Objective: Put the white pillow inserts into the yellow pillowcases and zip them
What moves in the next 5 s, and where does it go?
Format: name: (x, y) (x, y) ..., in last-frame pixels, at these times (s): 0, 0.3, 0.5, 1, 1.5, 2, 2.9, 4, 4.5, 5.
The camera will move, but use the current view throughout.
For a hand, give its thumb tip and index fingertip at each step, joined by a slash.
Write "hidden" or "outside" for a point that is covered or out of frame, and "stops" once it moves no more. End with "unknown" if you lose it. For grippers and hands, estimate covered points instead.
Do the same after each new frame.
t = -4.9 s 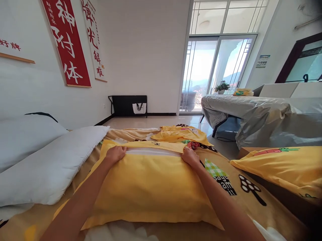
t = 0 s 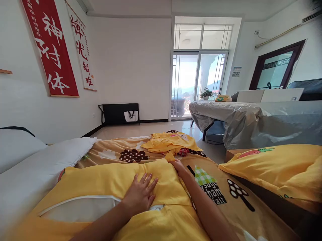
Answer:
yellow pillowcase with white pillow insert: (116, 204) (115, 207) (114, 209) (116, 208) (117, 217) (112, 235) (113, 240) (110, 237) (108, 238) (105, 239)
left hand: (156, 195)/(158, 179) (155, 200)/(158, 181) (154, 201)/(158, 181) (156, 201)/(158, 181) (139, 185)/(145, 184) (143, 206)/(154, 199) (163, 188)/(170, 180) unknown
right hand: (166, 159)/(167, 162) (171, 154)/(171, 156) (171, 152)/(172, 154) (166, 161)/(168, 160) (163, 168)/(164, 163) (161, 182)/(159, 182) (168, 176)/(163, 175) (171, 170)/(167, 163) stops

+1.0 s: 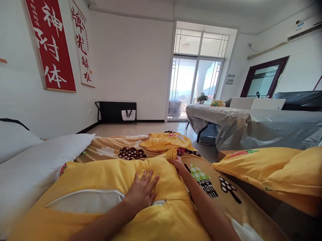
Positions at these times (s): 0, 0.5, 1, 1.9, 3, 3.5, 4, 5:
yellow pillowcase with white pillow insert: (118, 201) (122, 207) (118, 223) (117, 229) (115, 226) (113, 227) (111, 227) (111, 224)
left hand: (157, 194)/(159, 176) (143, 179)/(147, 178) (147, 197)/(157, 191) (163, 182)/(170, 175) unknown
right hand: (166, 158)/(167, 158) (164, 164)/(164, 160) (162, 177)/(159, 177) (169, 171)/(164, 170) (172, 166)/(167, 160) (172, 168)/(166, 161) (171, 168)/(166, 161) (159, 177)/(157, 173)

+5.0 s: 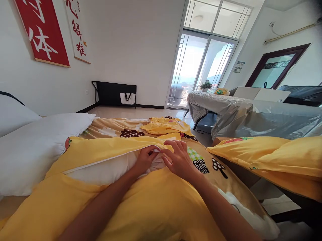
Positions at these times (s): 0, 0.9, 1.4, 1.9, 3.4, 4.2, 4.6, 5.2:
yellow pillowcase with white pillow insert: (121, 187) (122, 187) (117, 187) (121, 188) (123, 181) (124, 177) stops
left hand: (159, 151)/(161, 152) (163, 151)/(168, 150) (170, 155)/(174, 151) unknown
right hand: (164, 154)/(161, 150) (167, 152)/(164, 154) (176, 149)/(172, 147) (179, 156)/(175, 152) (174, 152)/(170, 149) (171, 146)/(167, 143) (169, 143)/(167, 140) (174, 148)/(171, 146)

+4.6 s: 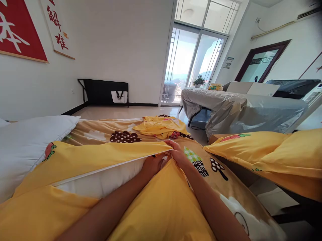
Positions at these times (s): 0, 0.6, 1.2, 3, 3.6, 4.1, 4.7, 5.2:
yellow pillowcase with white pillow insert: (111, 194) (112, 195) (111, 196) (109, 197) (113, 188) (124, 187) (121, 195) (126, 192)
left hand: (164, 160)/(169, 155) (164, 158)/(166, 149) (165, 154)/(168, 151) (165, 165)/(162, 160) (150, 195)/(147, 197) (172, 106)/(166, 106) (181, 100)/(177, 104) (194, 100)/(182, 106)
right hand: (164, 149)/(162, 144) (170, 153)/(167, 150) (165, 153)/(165, 154) (168, 149)/(169, 152) (172, 127)/(175, 130) (174, 111)/(173, 112) (175, 148)/(171, 147) (182, 127)/(176, 131)

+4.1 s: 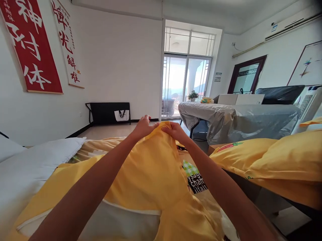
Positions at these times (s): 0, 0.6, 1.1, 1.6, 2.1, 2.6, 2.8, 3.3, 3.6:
yellow pillowcase with white pillow insert: (121, 197) (118, 202) (122, 200) (131, 192) (125, 192) (113, 194) (110, 192) (98, 185) (98, 188)
left hand: (158, 125)/(155, 125) (166, 119)/(162, 123) (173, 119)/(166, 124) (163, 119)/(158, 117) (123, 143)/(118, 149) (117, 139)/(112, 145) (111, 137)/(106, 142) (94, 133)/(91, 137) (106, 139)/(102, 142)
right hand: (161, 128)/(161, 129) (162, 160)/(161, 159) (168, 141)/(165, 145) (164, 128)/(163, 132) (168, 124)/(168, 129) (169, 168)/(169, 173) (170, 163)/(173, 171) (172, 178)/(172, 184) (166, 174)/(164, 169)

